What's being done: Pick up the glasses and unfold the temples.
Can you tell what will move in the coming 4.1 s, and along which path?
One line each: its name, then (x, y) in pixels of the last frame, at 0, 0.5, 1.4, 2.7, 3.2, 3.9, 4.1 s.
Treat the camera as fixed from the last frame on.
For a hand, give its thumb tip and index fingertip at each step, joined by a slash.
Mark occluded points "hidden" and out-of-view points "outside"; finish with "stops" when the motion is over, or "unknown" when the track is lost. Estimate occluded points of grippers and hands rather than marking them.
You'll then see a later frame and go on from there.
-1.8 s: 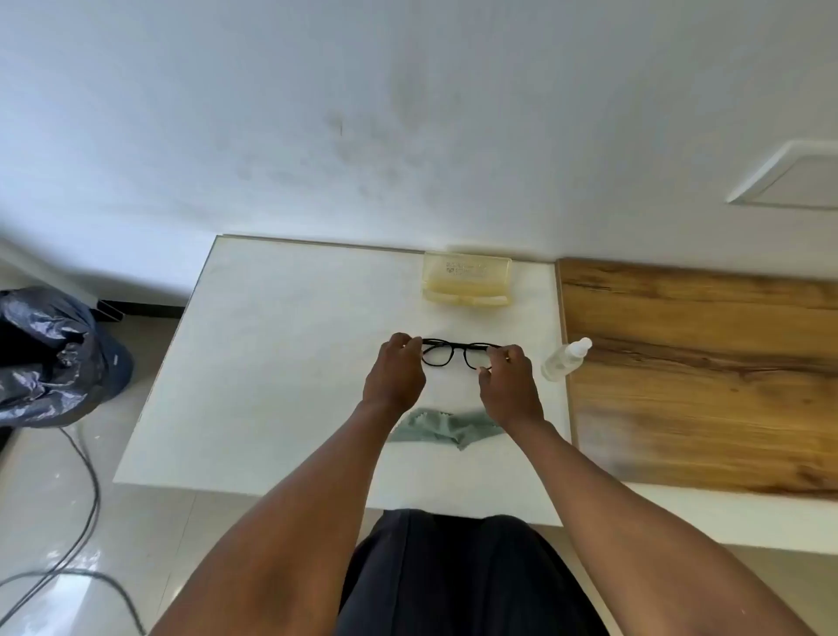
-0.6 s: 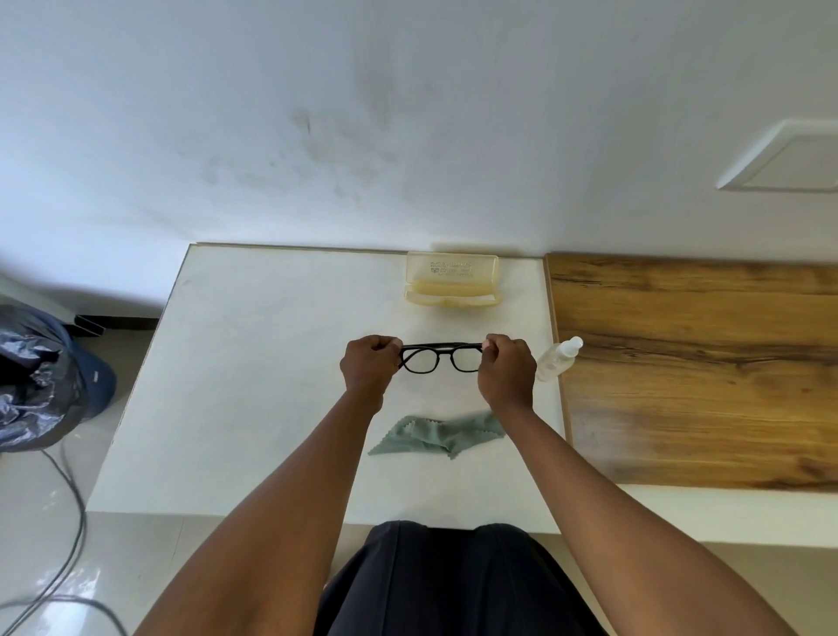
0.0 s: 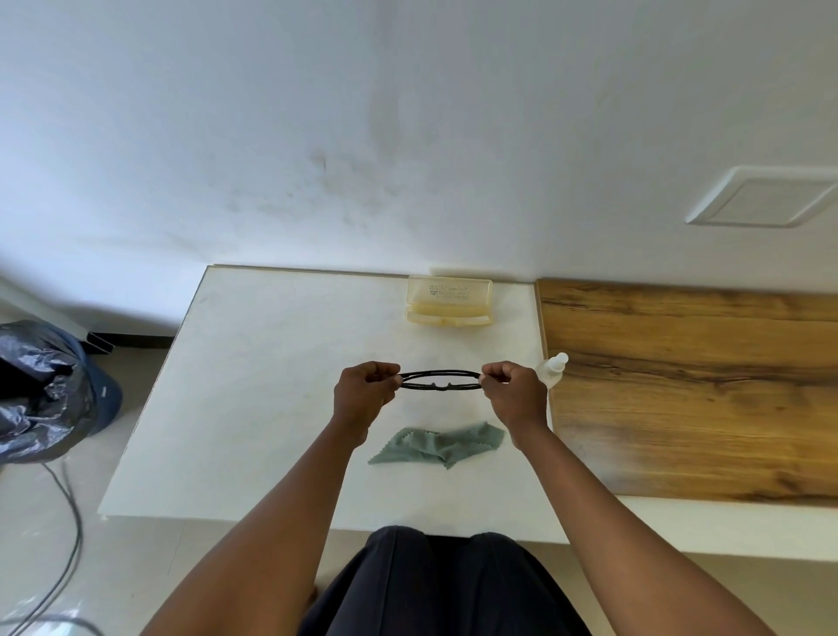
black-framed glasses: (441, 382) (444, 391) (432, 401) (432, 400) (448, 369) (458, 366) (455, 369)
left hand: (399, 380)/(397, 371) (404, 386)/(410, 382) (386, 372)/(387, 375) (386, 373)/(384, 370) (389, 362)/(394, 339) (394, 367)/(402, 353) (391, 364)/(399, 345)
right hand: (484, 378)/(480, 371) (487, 390)/(486, 387) (465, 400)/(469, 399) (481, 364)/(476, 362) (492, 356)/(495, 358) (502, 346)/(494, 355) (497, 350)/(492, 352)

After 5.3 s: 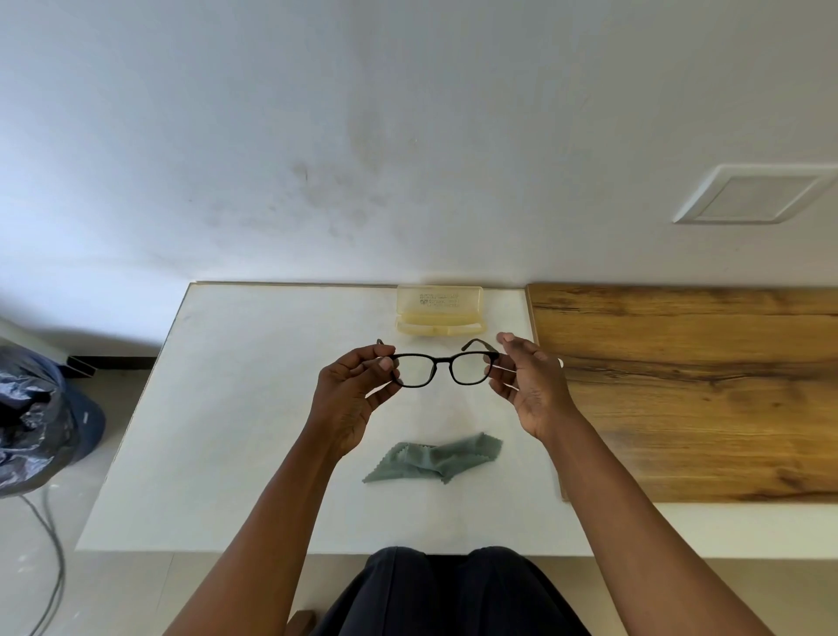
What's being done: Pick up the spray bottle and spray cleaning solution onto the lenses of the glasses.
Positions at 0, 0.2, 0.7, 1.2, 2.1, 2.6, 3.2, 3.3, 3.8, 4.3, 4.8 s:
black-framed glasses: (443, 362) (439, 355) (441, 351) (446, 352) (452, 341) (458, 337) (452, 336) (452, 337) (445, 335) (438, 340) (435, 342)
small clear spray bottle: (550, 376) (550, 376) (550, 376) (533, 378) (470, 404) (445, 380) (485, 375) (497, 369) (526, 371) (537, 397) (539, 401)
left hand: (389, 364)/(393, 352) (385, 359)/(388, 346) (389, 359)/(393, 349) (395, 358)/(398, 347) (403, 353)/(404, 343) (407, 351)/(409, 341) (401, 350)/(403, 340) (400, 349)/(402, 340) (392, 348)/(394, 340) (386, 353)/(388, 343) (384, 353)/(386, 345)
right hand: (502, 338)/(496, 339) (500, 354)/(496, 353) (519, 395)/(555, 397) (522, 374)/(543, 369) (457, 388)/(474, 341) (442, 385)/(445, 338) (485, 377)/(492, 329) (497, 374)/(504, 327) (514, 381)/(543, 328) (521, 408)/(553, 372) (525, 405)/(556, 379)

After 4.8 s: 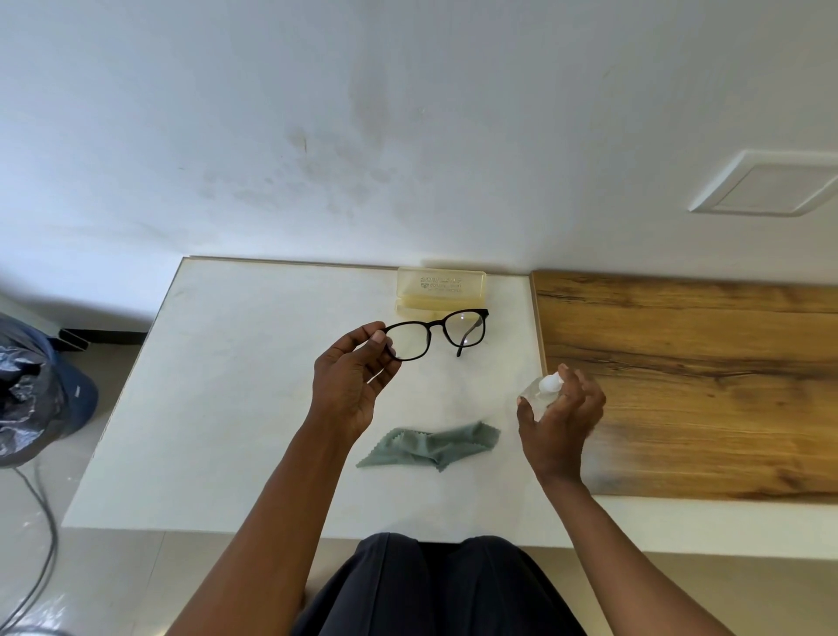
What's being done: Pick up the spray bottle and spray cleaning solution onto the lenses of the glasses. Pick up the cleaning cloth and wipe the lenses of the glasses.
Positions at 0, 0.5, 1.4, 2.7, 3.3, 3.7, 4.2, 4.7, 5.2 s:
black-framed glasses: (436, 327) (437, 332) (449, 341) (456, 340) (453, 342) (457, 342) (462, 346) (466, 351) (466, 355)
green cleaning cloth: (431, 446) (427, 447) (436, 386) (430, 346) (442, 347) (420, 371) (440, 349) (443, 377) (424, 364)
left hand: (382, 337)/(384, 328) (384, 342)/(386, 334) (397, 352)/(399, 343) (396, 348)/(405, 339) (394, 348)/(401, 341) (396, 348)/(404, 342) (403, 351)/(410, 345) (404, 355)/(413, 348) (405, 357)/(415, 351)
right hand: (525, 395)/(559, 369) (426, 451)/(432, 438) (435, 353)/(442, 362) (442, 378)/(431, 339) (453, 393)/(442, 348) (445, 412)/(423, 369) (455, 390)/(440, 348) (464, 423)/(445, 378) (437, 404)/(426, 361)

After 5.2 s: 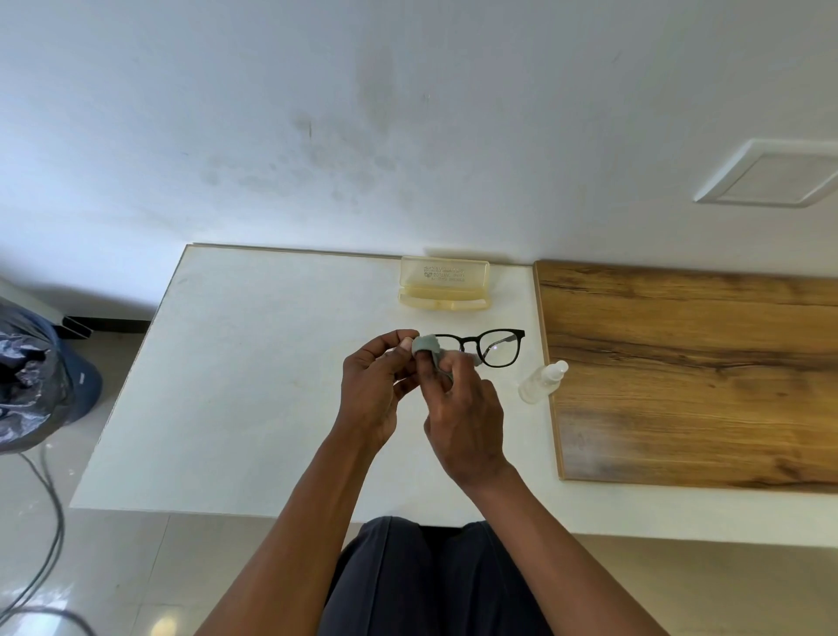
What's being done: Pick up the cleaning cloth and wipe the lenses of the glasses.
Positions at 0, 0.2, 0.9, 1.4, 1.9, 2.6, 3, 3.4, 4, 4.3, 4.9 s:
black-framed glasses: (470, 342) (467, 341) (467, 343) (461, 333) (465, 334) (462, 330) (460, 330) stops
green cleaning cloth: (428, 349) (428, 360) (428, 358) (455, 343) (423, 351) (491, 344) (516, 331) (484, 332) (502, 321) (489, 346) (489, 332)
right hand: (440, 390)/(429, 347) (449, 405)/(433, 362) (441, 398)/(427, 354) (467, 395)/(455, 347) (444, 396)/(426, 351) (502, 389)/(491, 338) (513, 380)/(505, 330) (488, 398)/(480, 343) (504, 386)/(496, 330) (495, 404)/(482, 351) (499, 384)/(486, 336)

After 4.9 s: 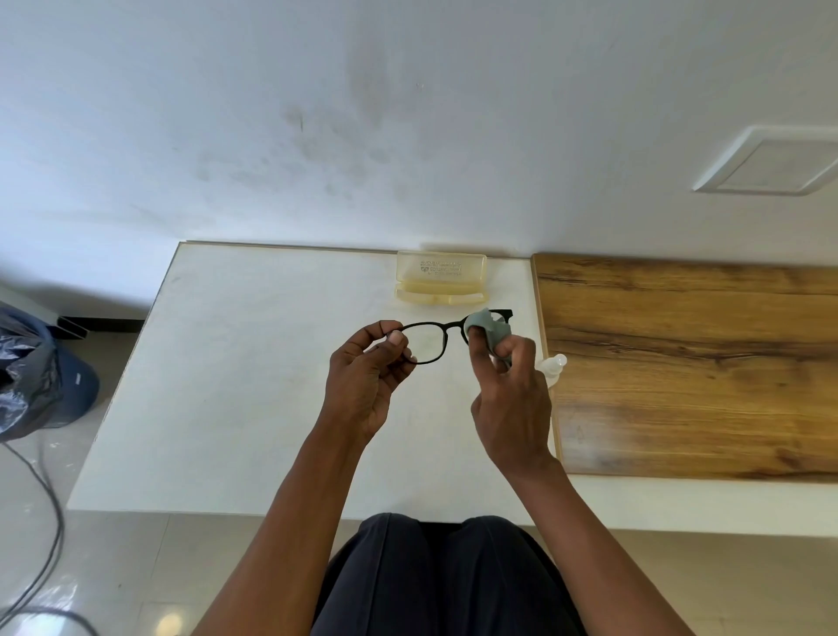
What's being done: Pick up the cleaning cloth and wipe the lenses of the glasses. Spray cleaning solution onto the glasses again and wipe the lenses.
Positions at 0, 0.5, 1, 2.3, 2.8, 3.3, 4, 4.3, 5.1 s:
black-framed glasses: (453, 328) (451, 329) (448, 327) (450, 335) (452, 336) (447, 336) (436, 329) (436, 333) (423, 377)
green cleaning cloth: (487, 327) (507, 330) (486, 331) (499, 344) (483, 339) (504, 341) (491, 367) (454, 386) (480, 410)
left hand: (400, 337)/(401, 328) (399, 339)/(399, 329) (395, 336)/(396, 328) (397, 343)/(397, 333) (400, 340)/(401, 331) (395, 340)/(395, 331) (384, 334)/(385, 327) (384, 337)/(385, 330) (365, 373)/(368, 360)
right hand: (498, 379)/(484, 330) (515, 387)/(504, 337) (495, 377)/(478, 330) (515, 403)/(499, 352) (497, 390)/(478, 340) (517, 395)/(501, 345) (496, 407)/(483, 367) (459, 408)/(451, 382) (496, 356)/(485, 367)

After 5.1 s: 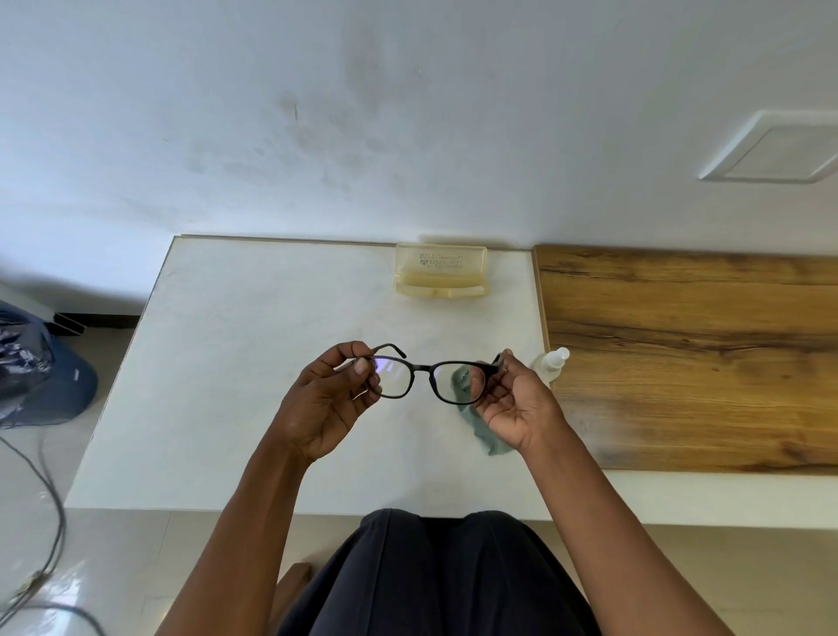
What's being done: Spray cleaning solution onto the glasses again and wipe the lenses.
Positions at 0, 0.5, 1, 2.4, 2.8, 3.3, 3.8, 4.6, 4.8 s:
black-framed glasses: (423, 371) (403, 383) (444, 370) (439, 353) (441, 344) (438, 339) (443, 333) (455, 343) (453, 343)
small clear spray bottle: (549, 366) (549, 366) (549, 366) (549, 366) (543, 363) (514, 380) (481, 396) (442, 376) (454, 368)
left hand: (364, 368)/(367, 355) (359, 377)/(369, 360) (426, 374)/(425, 349) (386, 349)/(387, 333) (381, 344)/(384, 331) (379, 343)/(382, 329) (385, 337)/(388, 322) (401, 350)/(402, 335) (398, 349)/(399, 335)
right hand: (497, 350)/(486, 361) (502, 330)/(502, 327) (467, 326)/(458, 326) (503, 381)/(533, 376) (515, 374)/(564, 368) (499, 383)/(526, 366) (462, 390)/(487, 343) (444, 384)/(445, 342) (462, 377)/(465, 333)

